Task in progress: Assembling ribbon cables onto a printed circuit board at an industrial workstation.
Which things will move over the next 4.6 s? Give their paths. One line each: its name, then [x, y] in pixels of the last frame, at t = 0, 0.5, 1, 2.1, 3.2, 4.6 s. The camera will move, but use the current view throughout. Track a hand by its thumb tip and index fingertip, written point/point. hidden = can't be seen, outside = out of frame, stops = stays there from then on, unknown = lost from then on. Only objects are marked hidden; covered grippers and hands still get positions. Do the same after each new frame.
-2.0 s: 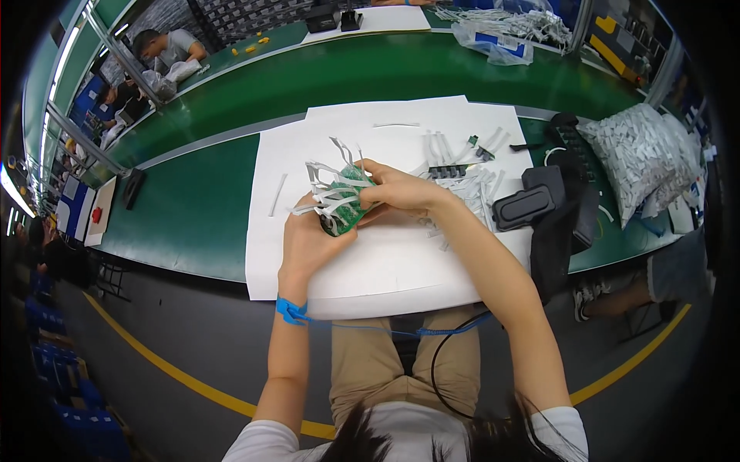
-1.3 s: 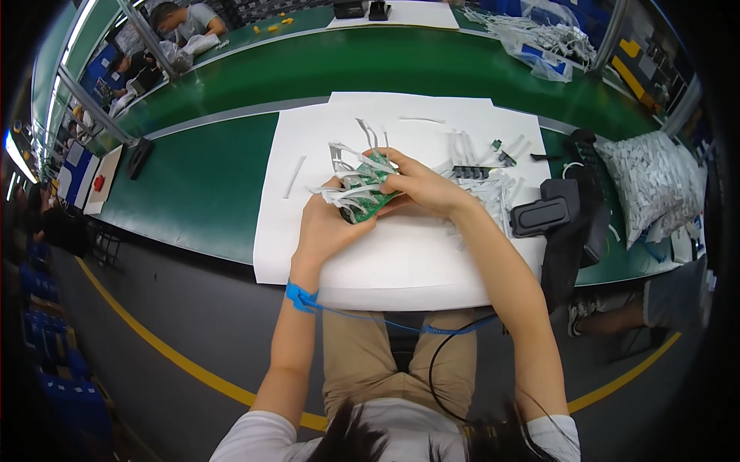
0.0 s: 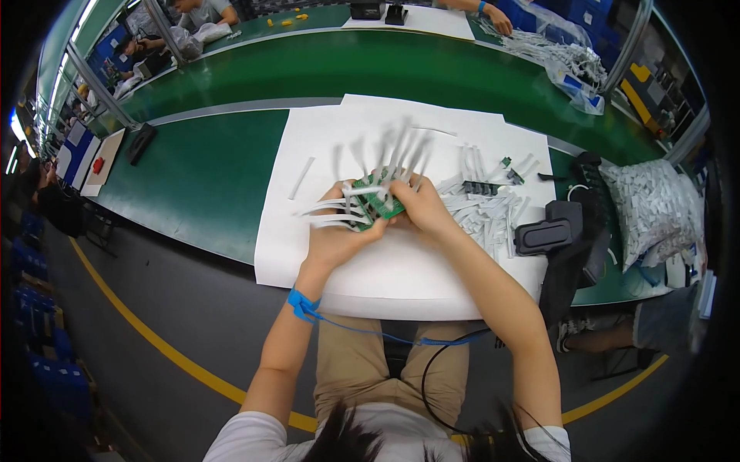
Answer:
green circuit board panel with many ribbon cables: [385, 196] [386, 161] [374, 148] stops
green circuit board panel with a row of ribbon cables: [361, 213] [350, 207] [341, 221] [324, 200] [324, 200] [360, 220]
white flat ribbon cable: hidden hidden hidden [411, 183] [408, 172] [416, 224]
left hand: [388, 222]/[367, 192] [378, 214]/[334, 171] [362, 238]/[329, 204] [402, 218]/[401, 214] [383, 212]/[384, 214] [370, 250]/[359, 242]
right hand: [381, 182]/[378, 177] [381, 160]/[395, 132] [439, 142]/[435, 131] [416, 199]/[405, 192] [425, 179]/[418, 160] [422, 195]/[421, 188]

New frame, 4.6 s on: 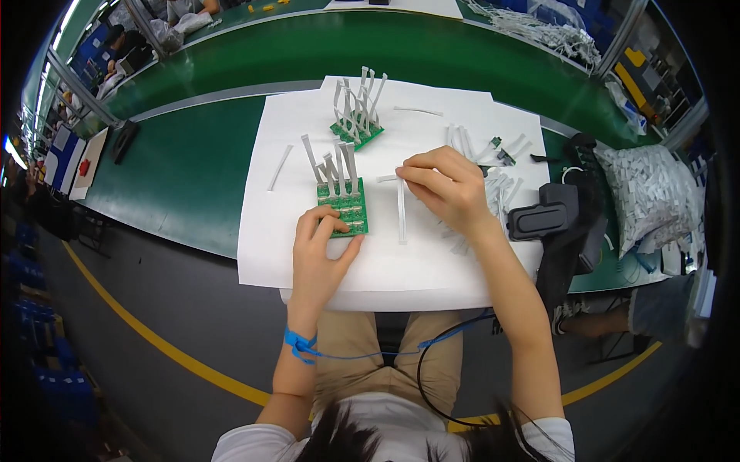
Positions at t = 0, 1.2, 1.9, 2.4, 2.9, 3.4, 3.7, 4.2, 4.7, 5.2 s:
white flat ribbon cable: [401, 210] [374, 184] [375, 176] [375, 176] [392, 191] [391, 186] [382, 176] [388, 171] [379, 179] [376, 181]
right hand: [407, 180]/[405, 173] [371, 209]/[376, 204] [370, 208]/[377, 206] [370, 208]/[378, 207] [372, 212]/[367, 207] [371, 212]/[368, 208] [369, 211]/[369, 207] [368, 208]/[373, 208] [372, 207]/[381, 203] [372, 209]/[379, 203]

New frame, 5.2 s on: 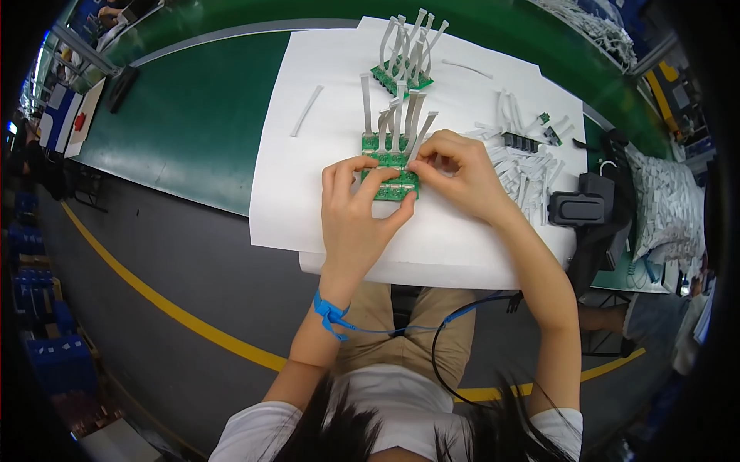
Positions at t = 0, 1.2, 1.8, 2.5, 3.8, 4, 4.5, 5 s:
white flat ribbon cable: [421, 137] [422, 145] [428, 145] [432, 147] [431, 167] [426, 184] [423, 183] [443, 151]
right hand: [413, 168]/[422, 163] [415, 172]/[422, 162] [416, 173]/[421, 162] [419, 171]/[425, 162] [426, 175]/[420, 161] [425, 179]/[420, 165] [425, 183]/[421, 169] [421, 170]/[417, 165]

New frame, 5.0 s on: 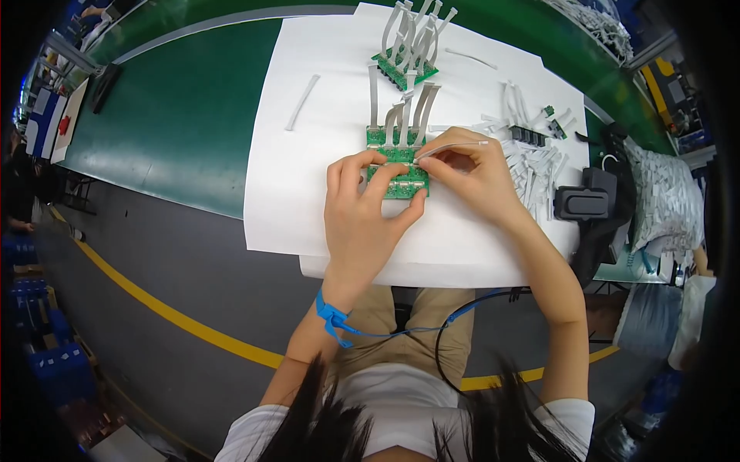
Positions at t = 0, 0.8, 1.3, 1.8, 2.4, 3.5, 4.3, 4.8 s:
white flat ribbon cable: [450, 144] [439, 173] [440, 164] [437, 184] [444, 174] [454, 125] [446, 155] [443, 154]
left hand: [414, 194]/[402, 171] [414, 192]/[403, 170] [416, 191]/[403, 170] [416, 193]/[403, 169] [419, 197]/[405, 172] [412, 192]/[402, 172] [400, 167]/[395, 159] [407, 154]/[406, 146]
right hand: [426, 164]/[422, 159] [431, 173]/[428, 159] [430, 170]/[430, 157] [427, 171]/[434, 161] [438, 173]/[426, 158] [427, 155]/[423, 149] [414, 167]/[402, 154] [413, 172]/[408, 161]

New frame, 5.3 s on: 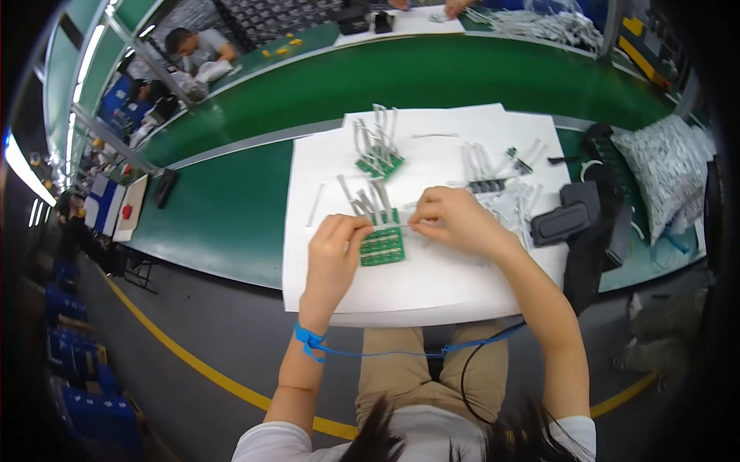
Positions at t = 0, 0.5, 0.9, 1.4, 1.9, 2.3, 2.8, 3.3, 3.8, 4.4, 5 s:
white flat ribbon cable: [391, 226] [398, 210] [395, 215] [387, 222] [387, 226] [387, 225] [386, 230] [391, 234] [386, 226] [384, 208] [383, 200]
left hand: [364, 227]/[364, 224] [403, 254]/[385, 233] [402, 257]/[384, 239] [408, 256]/[389, 237] [409, 256]/[391, 238] [410, 254]/[392, 237] [411, 257]/[394, 238] [411, 259]/[394, 240] [412, 258]/[394, 239] [409, 254]/[391, 237] [406, 254]/[391, 237]
right hand: [416, 228]/[414, 222] [398, 221]/[397, 215] [397, 237]/[400, 229] [399, 234]/[401, 228] [406, 237]/[402, 227] [407, 235]/[403, 224] [410, 235]/[404, 226] [417, 240]/[402, 229] [412, 234]/[404, 224] [409, 235]/[405, 222] [417, 228]/[413, 222]

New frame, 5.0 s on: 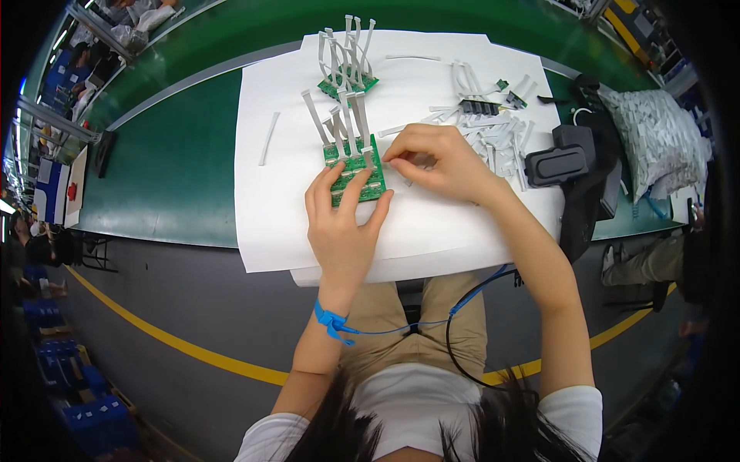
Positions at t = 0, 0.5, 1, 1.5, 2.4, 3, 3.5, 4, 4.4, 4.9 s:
green circuit board panel with a row of ribbon cables: [354, 171] [356, 167] [355, 166] [348, 163] [346, 165] [346, 165] [370, 165] stops
white flat ribbon cable: hidden hidden hidden [407, 170] [392, 155] [378, 171] [401, 157] [397, 169] [406, 153] [400, 143]
left hand: [384, 194]/[365, 174] [375, 194]/[368, 166] [373, 193]/[368, 163] [348, 197]/[348, 173] [360, 186]/[359, 181] [353, 192]/[347, 188] [382, 197]/[376, 182] [382, 196]/[381, 185] stops
right hand: [398, 162]/[392, 156] [399, 171]/[387, 161] [391, 174]/[378, 161] [417, 174]/[409, 167] [431, 147]/[418, 127] [414, 164]/[405, 152] [410, 173]/[404, 162] [391, 163]/[384, 156] stops

